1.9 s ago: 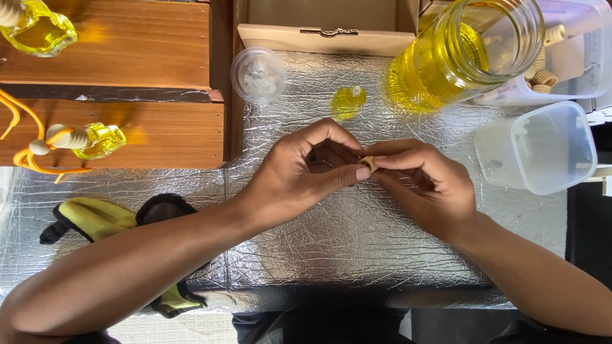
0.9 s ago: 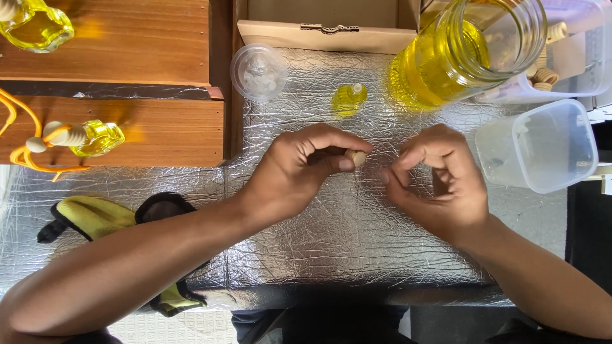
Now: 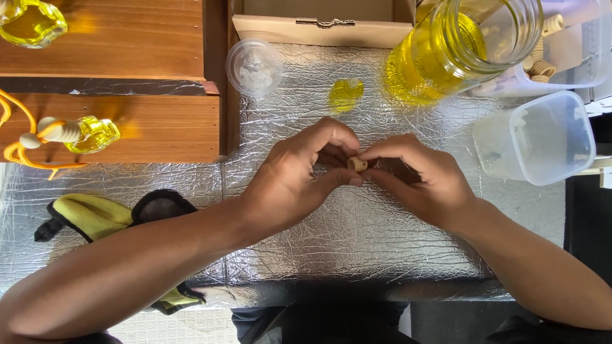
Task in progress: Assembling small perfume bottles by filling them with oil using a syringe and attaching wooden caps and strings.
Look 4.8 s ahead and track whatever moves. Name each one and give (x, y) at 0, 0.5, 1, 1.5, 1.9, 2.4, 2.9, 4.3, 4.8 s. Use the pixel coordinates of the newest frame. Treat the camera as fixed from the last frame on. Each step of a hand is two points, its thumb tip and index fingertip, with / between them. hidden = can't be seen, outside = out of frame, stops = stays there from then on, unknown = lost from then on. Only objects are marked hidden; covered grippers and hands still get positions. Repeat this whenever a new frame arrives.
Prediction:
ribbed wooden cap: (357, 164) (367, 160) (365, 165) (362, 165) (363, 164) (364, 171) (574, 58) hidden hidden
left hand: (362, 180)/(358, 156) (359, 171)/(360, 153) (360, 172)/(360, 151) (359, 174)/(363, 146) (361, 170)/(364, 147) (360, 173)/(370, 152) (356, 184)/(380, 189) (362, 180)/(387, 181) (366, 179)/(388, 181)
right hand: (366, 179)/(363, 156) (371, 176)/(375, 154) (370, 173)/(371, 160) (367, 173)/(364, 162) (372, 177)/(368, 160) (371, 181)/(368, 164) (567, 71)/(593, 57) (515, 75)/(519, 73) (525, 80)/(502, 79)

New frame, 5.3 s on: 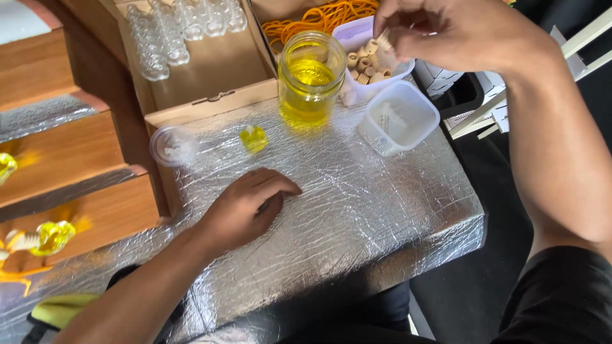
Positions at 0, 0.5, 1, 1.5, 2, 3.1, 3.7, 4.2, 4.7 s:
ribbed wooden cap: (384, 44) (295, 184) (273, 180) (277, 178) hidden hidden hidden hidden hidden
left hand: (279, 195)/(297, 194) (284, 193)/(286, 175) (272, 180)/(276, 148) (268, 183)/(271, 152) (282, 199)/(292, 182) (284, 198)/(298, 193) (278, 202)/(292, 197) (285, 202)/(296, 201) (280, 197)/(291, 194)
right hand: (399, 44)/(380, 45) (306, 195)/(290, 188) (279, 185)/(263, 170) (282, 187)/(270, 172) (288, 185)/(267, 178) (366, 23)/(346, 4) outside unknown

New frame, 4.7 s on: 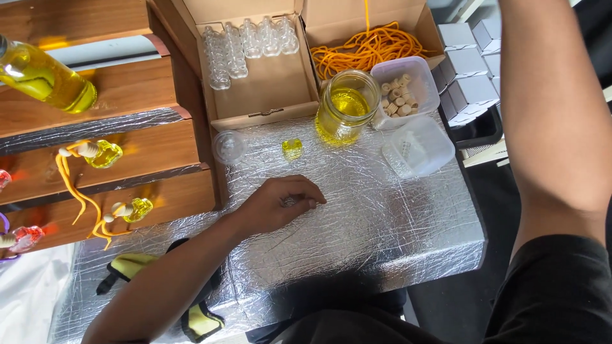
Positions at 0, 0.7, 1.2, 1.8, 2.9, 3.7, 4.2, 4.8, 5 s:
ribbed wooden cap: hidden hidden hidden hidden (294, 174) (299, 180) (306, 183) stops
orange string: (367, 14) (330, 209) (307, 196) (329, 224) (335, 233) stops
left hand: (313, 202)/(322, 202) (310, 193)/(318, 190) (319, 209)/(323, 207) (295, 176)/(307, 171) (293, 180)/(300, 165) (303, 193)/(303, 174) (309, 192)/(303, 176) (311, 193)/(302, 181) (309, 192)/(302, 182)
right hand: (388, 32)/(372, 35) (342, 203)/(346, 194) (303, 206)/(314, 197) (313, 189)/(323, 194) (315, 181)/(312, 174) (317, 180)/(313, 174) (314, 180)/(308, 166) (313, 179)/(310, 174) (312, 178)/(311, 175)

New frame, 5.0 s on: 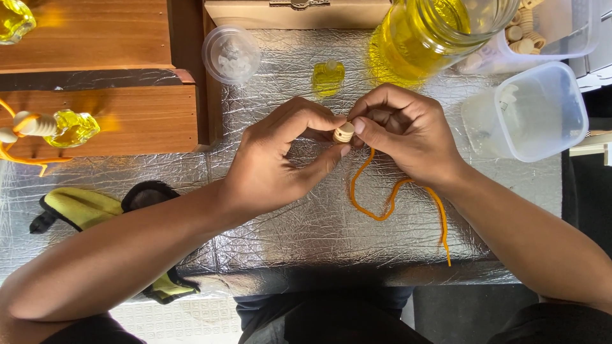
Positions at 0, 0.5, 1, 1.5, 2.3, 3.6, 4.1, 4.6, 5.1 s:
ribbed wooden cap: (344, 133) (346, 137) (336, 118) (340, 121) (345, 125) (352, 127) (352, 131) (364, 118) (361, 119)
orange string: (375, 218) (376, 219) (372, 214) (372, 216) (370, 208) (380, 179) (379, 141) (389, 125) (381, 117)
left hand: (346, 148)/(341, 129) (349, 152)/(343, 134) (338, 138)/(330, 96) (340, 139)/(337, 120) (321, 122)/(320, 118) (337, 132)/(334, 137) (341, 138)/(340, 128) (327, 131)/(333, 133) (333, 135)/(334, 130)
right hand: (352, 126)/(352, 120) (349, 129)/(345, 124) (349, 127)/(348, 108) (343, 140)/(344, 106) (346, 131)/(347, 111) (346, 134)/(346, 113) (346, 136)/(347, 116) (354, 124)/(360, 101) (350, 126)/(359, 102)

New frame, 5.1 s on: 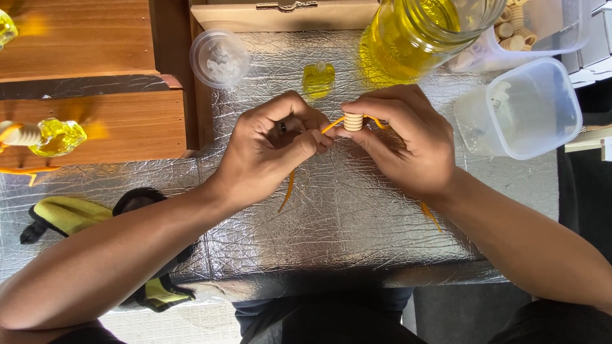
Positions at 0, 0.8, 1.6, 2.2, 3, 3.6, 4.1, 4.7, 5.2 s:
ribbed wooden cap: (353, 121) (346, 128) (341, 154) (335, 140) (351, 107) (351, 111) (356, 100) (350, 100) (347, 94)
orange string: (373, 119) (364, 127) (317, 165) (334, 158) (350, 167) (344, 180) (342, 178) (340, 182) (336, 181)
left hand: (325, 139)/(326, 134) (319, 139)/(324, 140) (330, 149)/(328, 148) (328, 140)/(314, 130) (348, 201)/(342, 191) (347, 225)/(352, 228) (346, 240)/(336, 237) (344, 244)/(335, 241) (349, 240)/(340, 222)
right hand: (342, 129)/(351, 105) (335, 141)/(343, 113) (327, 168)/(347, 147) (341, 142)/(329, 124) (359, 104)/(355, 94) (362, 109)/(374, 111) (367, 103)/(357, 86) (363, 102)/(356, 90) (356, 93)/(351, 86)

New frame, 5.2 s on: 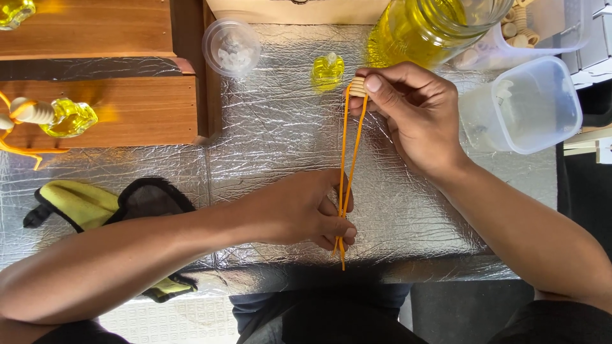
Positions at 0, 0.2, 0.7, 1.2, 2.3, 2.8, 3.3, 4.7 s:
ribbed wooden cap: (359, 87) (358, 87) (346, 110) (339, 118) (346, 126) (355, 108) (348, 110) (357, 90)
orange string: (346, 172) (347, 171) (357, 180) (356, 183) (356, 184) (336, 177) (349, 180) (353, 174)
left hand: (359, 230)/(348, 214) (358, 230)/(350, 210) (334, 125)/(332, 104) (331, 121)/(328, 119) (334, 135)/(337, 113) (341, 146)/(341, 126) (359, 189)/(362, 193) (348, 240)/(346, 237)
right hand: (368, 86)/(363, 79) (369, 86)/(366, 83) (354, 111)/(348, 103) (348, 120)/(342, 109) (356, 125)/(351, 114) (366, 106)/(361, 93) (357, 110)/(354, 97) (369, 88)/(367, 79)

